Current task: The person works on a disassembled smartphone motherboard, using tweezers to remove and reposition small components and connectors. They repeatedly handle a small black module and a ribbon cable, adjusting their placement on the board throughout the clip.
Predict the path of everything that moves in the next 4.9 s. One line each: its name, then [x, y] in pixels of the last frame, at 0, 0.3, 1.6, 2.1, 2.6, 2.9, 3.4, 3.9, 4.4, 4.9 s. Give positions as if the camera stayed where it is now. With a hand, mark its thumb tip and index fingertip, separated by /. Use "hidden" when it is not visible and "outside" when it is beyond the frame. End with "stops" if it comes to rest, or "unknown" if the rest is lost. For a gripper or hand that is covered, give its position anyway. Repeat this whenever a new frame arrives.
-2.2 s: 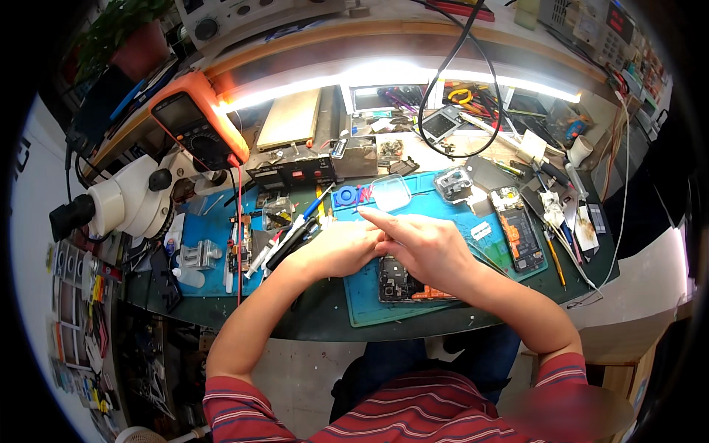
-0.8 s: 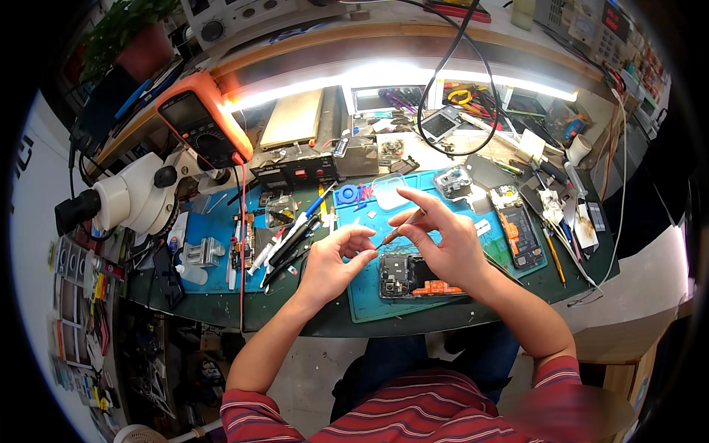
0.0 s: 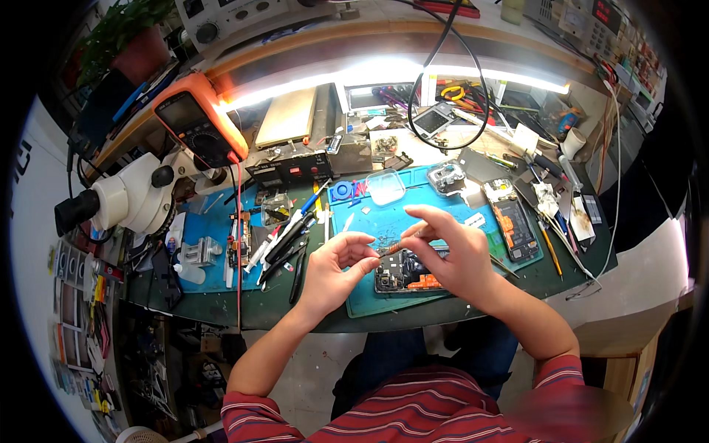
precision screwdriver with copper-colored ends: [405, 240] [412, 253] [387, 255] [388, 258] [387, 257] [387, 260] [383, 260] [382, 263] [405, 256] [411, 257]
left hand: [374, 263]/[371, 241] [380, 277]/[376, 257] [373, 240]/[373, 235] [373, 236]/[374, 235] [367, 237]/[368, 227] [363, 233]/[366, 221] [364, 262]/[367, 247] [368, 271]/[373, 253] [381, 278]/[385, 259] [382, 277]/[385, 258]
right hand: [409, 241]/[405, 208] [413, 257]/[410, 230] [392, 274]/[374, 234] [389, 277]/[366, 237] [390, 273]/[367, 239] [390, 272]/[365, 239] [391, 276]/[366, 235] [391, 271]/[364, 234] [403, 262]/[393, 214] [417, 258]/[407, 212]

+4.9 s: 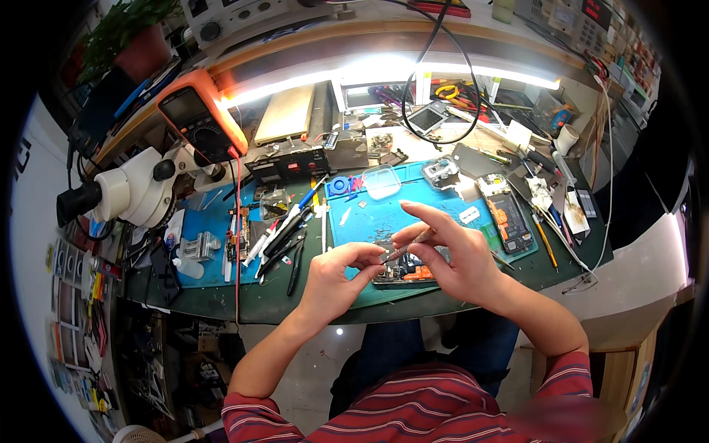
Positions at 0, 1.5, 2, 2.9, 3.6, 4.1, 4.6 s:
precision screwdriver with copper-colored ends: [407, 246] [408, 254] hidden hidden [412, 235] [411, 230] [404, 224]
left hand: [379, 269]/[381, 250] [366, 230]/[364, 223] [375, 229]/[371, 225] [370, 219]/[365, 217] [364, 234]/[365, 225] [375, 252]/[378, 238] [373, 252]/[376, 232]
right hand: [413, 247]/[402, 202] [399, 272]/[384, 226] [399, 271]/[379, 231] [404, 271]/[376, 232] [408, 244]/[399, 201] [411, 234]/[412, 188] [405, 227]/[401, 185]

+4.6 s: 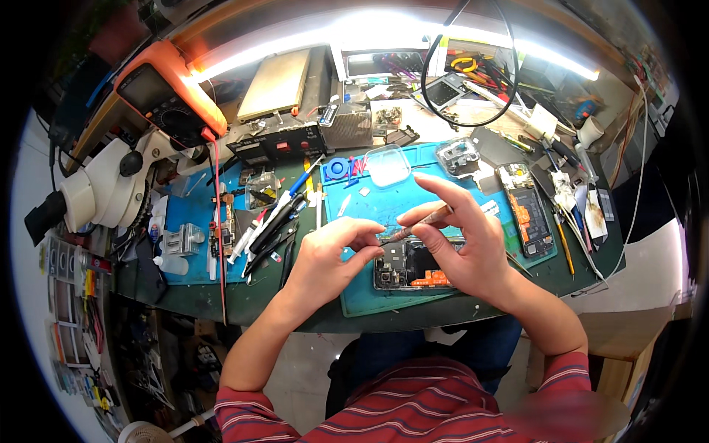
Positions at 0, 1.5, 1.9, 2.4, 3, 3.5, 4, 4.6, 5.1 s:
precision screwdriver with copper-colored ends: [417, 226] hidden [383, 276] hidden hidden hidden hidden hidden hidden
left hand: [376, 250]/[380, 228] [369, 312]/[379, 287] [381, 318]/[388, 293] [376, 318]/[388, 295] [375, 313]/[381, 299] [376, 314]/[383, 299] [376, 314]/[380, 301] [385, 326]/[385, 311] [369, 308]/[370, 287]
right hand: [416, 229]/[415, 178] [400, 308]/[361, 287] [395, 287]/[353, 242] [399, 294]/[349, 256] [382, 289]/[347, 245] [388, 289]/[348, 251] [389, 287]/[347, 252] [411, 286]/[368, 264] [400, 295]/[356, 262]

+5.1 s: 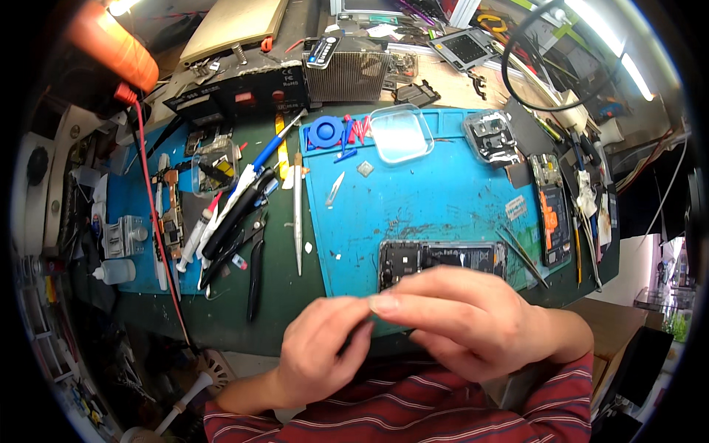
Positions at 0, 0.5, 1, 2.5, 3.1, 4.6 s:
precision screwdriver with copper-colored ends: hidden [407, 303] [407, 312] [417, 301] [425, 305] [435, 302]
left hand: [367, 324]/[371, 304] [388, 296]/[393, 215] [390, 308]/[409, 241] [388, 295]/[388, 279] [408, 288]/[419, 230] [411, 304]/[414, 280]
right hand: [419, 327]/[371, 304] [391, 304]/[354, 270] [405, 308]/[367, 285] [422, 299]/[395, 274] [424, 295]/[390, 276] [443, 292]/[421, 265]

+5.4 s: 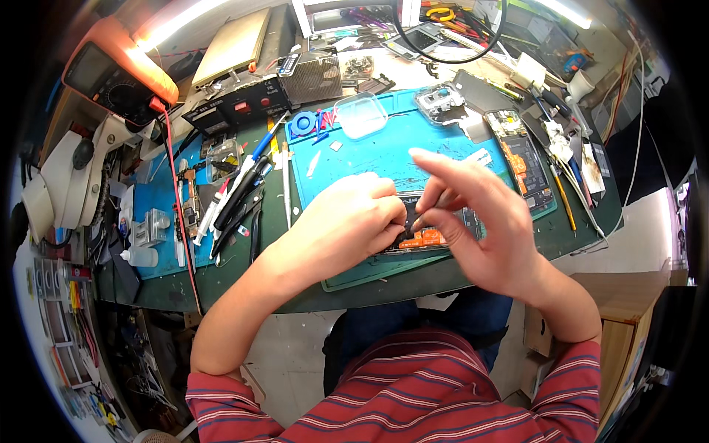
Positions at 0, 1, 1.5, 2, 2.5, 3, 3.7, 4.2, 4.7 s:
precision screwdriver with copper-colored ends: [427, 213] [399, 230] [398, 229] [382, 224] [398, 229] [484, 175] [477, 162] [488, 185] [488, 185]
metal tweezers: [497, 203] [497, 203] [497, 203] [497, 203] [497, 203] [497, 203] [497, 203] [435, 238] [418, 226]
left hand: [393, 229]/[390, 222] [352, 209]/[368, 165] [403, 249]/[409, 198] [398, 249]/[409, 198] [387, 254]/[384, 228] [378, 256]/[383, 249] [330, 196]/[332, 185] [370, 264]/[371, 206] [370, 268]/[370, 206]
right hand: [432, 211]/[411, 156] [409, 230]/[366, 190] [404, 245]/[365, 199] [408, 231]/[365, 191] [413, 231]/[377, 178] [490, 168]/[495, 108] [489, 194]/[483, 172] [431, 254]/[430, 243] [416, 251]/[424, 245]

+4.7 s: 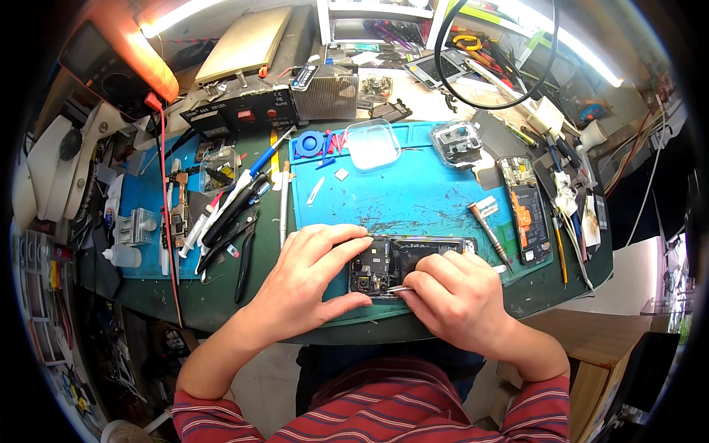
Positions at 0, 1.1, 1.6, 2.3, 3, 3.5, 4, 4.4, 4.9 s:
metal tweezers: [421, 285] [411, 285] [419, 286] [424, 295] [424, 298] [424, 301] [422, 311] [409, 315] [406, 325]
left hand: [360, 303]/[368, 243] [364, 300]/[369, 243] [358, 302]/[370, 247] [346, 289]/[364, 246] [340, 282]/[361, 244] [344, 284]/[363, 245] stops

